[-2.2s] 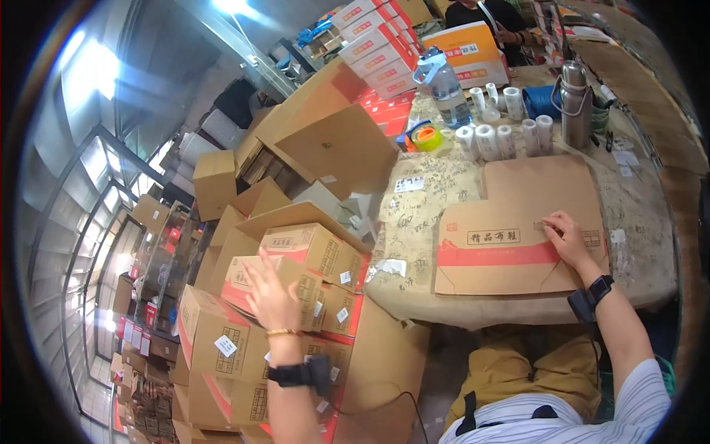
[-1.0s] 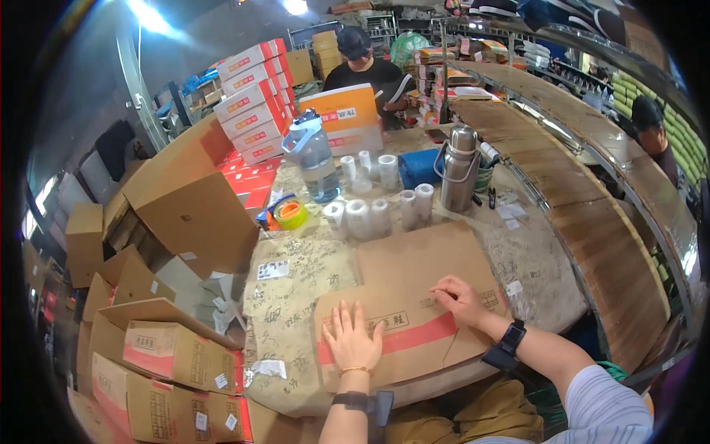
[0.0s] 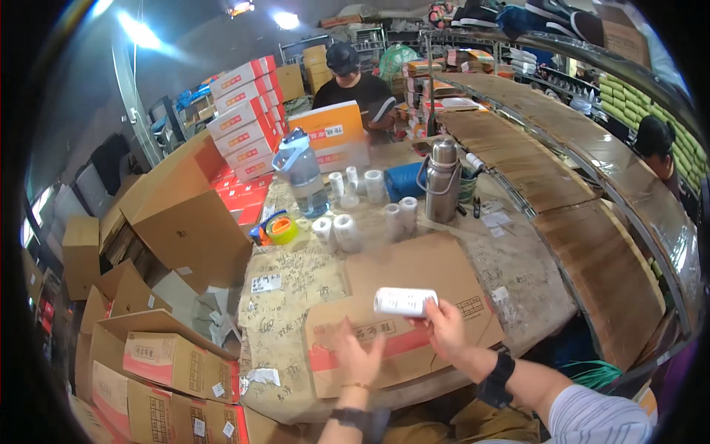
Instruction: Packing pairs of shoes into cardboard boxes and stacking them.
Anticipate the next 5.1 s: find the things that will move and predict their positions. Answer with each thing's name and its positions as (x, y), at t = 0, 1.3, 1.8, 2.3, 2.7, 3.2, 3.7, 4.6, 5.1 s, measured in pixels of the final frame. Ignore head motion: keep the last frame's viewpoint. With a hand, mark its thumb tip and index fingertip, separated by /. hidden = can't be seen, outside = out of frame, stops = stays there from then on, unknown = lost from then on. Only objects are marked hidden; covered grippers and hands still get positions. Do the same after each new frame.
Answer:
white label roll: (404, 302) (421, 362) (408, 361) (415, 345) (417, 343) (413, 335) (368, 239) (384, 381) (386, 400)
small white sticker label: hidden hidden (389, 375) (192, 414) (149, 421) stops
left hand: (384, 339)/(356, 320) (398, 370)/(393, 362) (391, 373)/(382, 377) (206, 428)/(199, 421) (197, 422)/(183, 406) (309, 352)/(298, 340) (319, 354)/(305, 341) (340, 363)/(360, 356) (339, 386)/(348, 372)
right hand: (424, 304)/(414, 304) (437, 360)/(429, 355) (426, 353)/(418, 351) (433, 331)/(422, 333) (434, 330)/(424, 334) (428, 324)/(421, 320) (375, 244)/(376, 239) (417, 398)/(411, 386) (421, 414)/(410, 406)

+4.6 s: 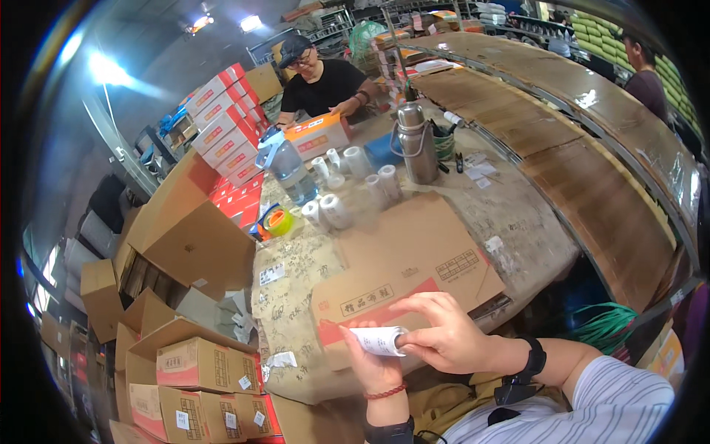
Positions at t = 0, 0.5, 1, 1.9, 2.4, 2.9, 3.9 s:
white label roll: (378, 341) (383, 360) (393, 366) stops
left hand: (338, 330)/(358, 322) (339, 351)/(348, 338) (349, 357)/(372, 345) (336, 356)/(357, 349) (340, 358)/(360, 350) stops
right hand: (407, 353)/(400, 342) (413, 369)/(403, 363) (422, 377)/(410, 369) (430, 381)/(438, 367) (422, 378)/(429, 368) (432, 373)/(431, 365) (426, 376)/(430, 363)

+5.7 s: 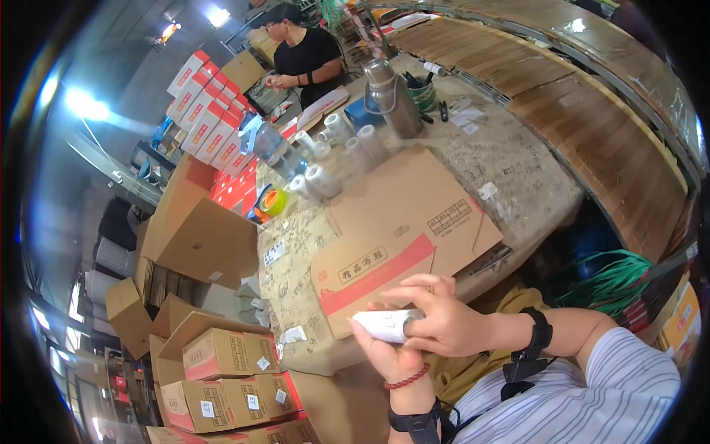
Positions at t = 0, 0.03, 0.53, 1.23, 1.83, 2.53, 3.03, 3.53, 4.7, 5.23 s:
left hand: (346, 321)/(367, 308) (345, 321)/(366, 308) (341, 320)/(359, 314) (342, 322)/(359, 315) (340, 326)/(356, 320) (345, 326)/(363, 321) (332, 329)/(350, 320) (334, 329)/(349, 321) (334, 337)/(348, 325) (339, 337)/(358, 322)
right hand: (409, 340)/(402, 334) (410, 344)/(402, 337) (411, 330)/(413, 324) (409, 333)/(413, 328) (409, 335)/(406, 332) (414, 329)/(411, 325) (435, 331)/(440, 321) (431, 344)/(436, 334) (426, 333)/(424, 322) (427, 338)/(424, 332)

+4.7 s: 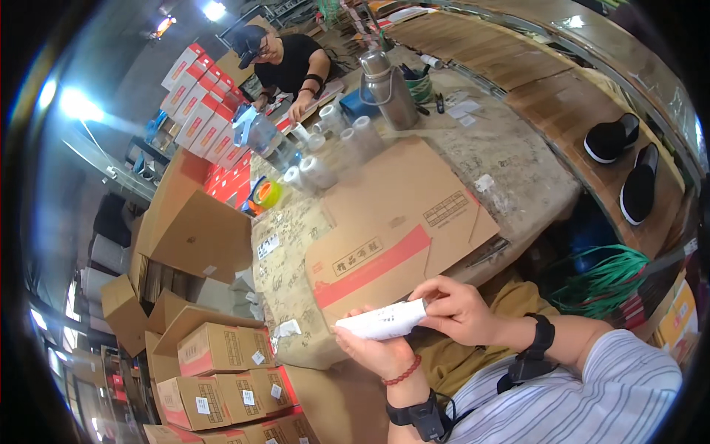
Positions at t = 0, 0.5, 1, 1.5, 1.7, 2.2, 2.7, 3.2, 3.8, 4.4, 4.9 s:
white label roll: (383, 321) (385, 323) (376, 327) (378, 327) (380, 320) (378, 319) (397, 295) (404, 274) (390, 238) (334, 159) (333, 159)
left hand: (330, 329)/(345, 317) (335, 330)/(355, 314) (331, 333)/(355, 315) (334, 330)/(357, 310) (335, 328)/(357, 307) (341, 324)/(355, 303) (370, 314)/(346, 295) (407, 292)/(366, 270) (370, 253)/(352, 239) (379, 256)/(353, 244) (376, 258)/(350, 245)
right hand: (424, 325)/(422, 314) (425, 331)/(422, 324) (416, 338)/(410, 331) (418, 337)/(413, 332) (419, 326)/(414, 320) (420, 331)/(416, 322) (425, 310)/(411, 294) (433, 272)/(416, 251) (405, 235)/(400, 227) (338, 162)/(337, 152) (416, 195)/(402, 170)

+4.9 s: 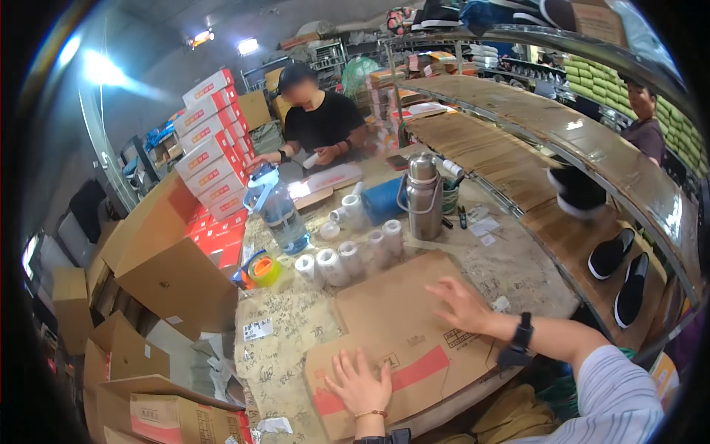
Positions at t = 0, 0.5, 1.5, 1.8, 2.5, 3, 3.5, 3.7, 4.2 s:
foldable brown shoe box with red stripe: (399, 339) (392, 342) (382, 331) (392, 339) (419, 344) (436, 338) (431, 338) (443, 345) (410, 362)
pair of black cloth shoes: (577, 191) (577, 191) (577, 191) (577, 191) (577, 191) (598, 229) (583, 232) (594, 257) (552, 313)
left hand: (385, 367)/(357, 351) (341, 426)/(314, 412) (297, 350)/(271, 328) (353, 364)/(292, 320) (356, 363)/(323, 334) (411, 372)/(383, 341) (404, 378)/(378, 347) (401, 377)/(386, 356) (492, 388)/(484, 361)
right hand: (437, 311)/(429, 286) (475, 374)/(483, 335) (413, 332)/(416, 327) (462, 283)/(462, 272) (472, 290)/(470, 269) (582, 215)/(592, 206) (573, 219)/(567, 221) (574, 251)/(562, 249) (546, 316)/(531, 313)

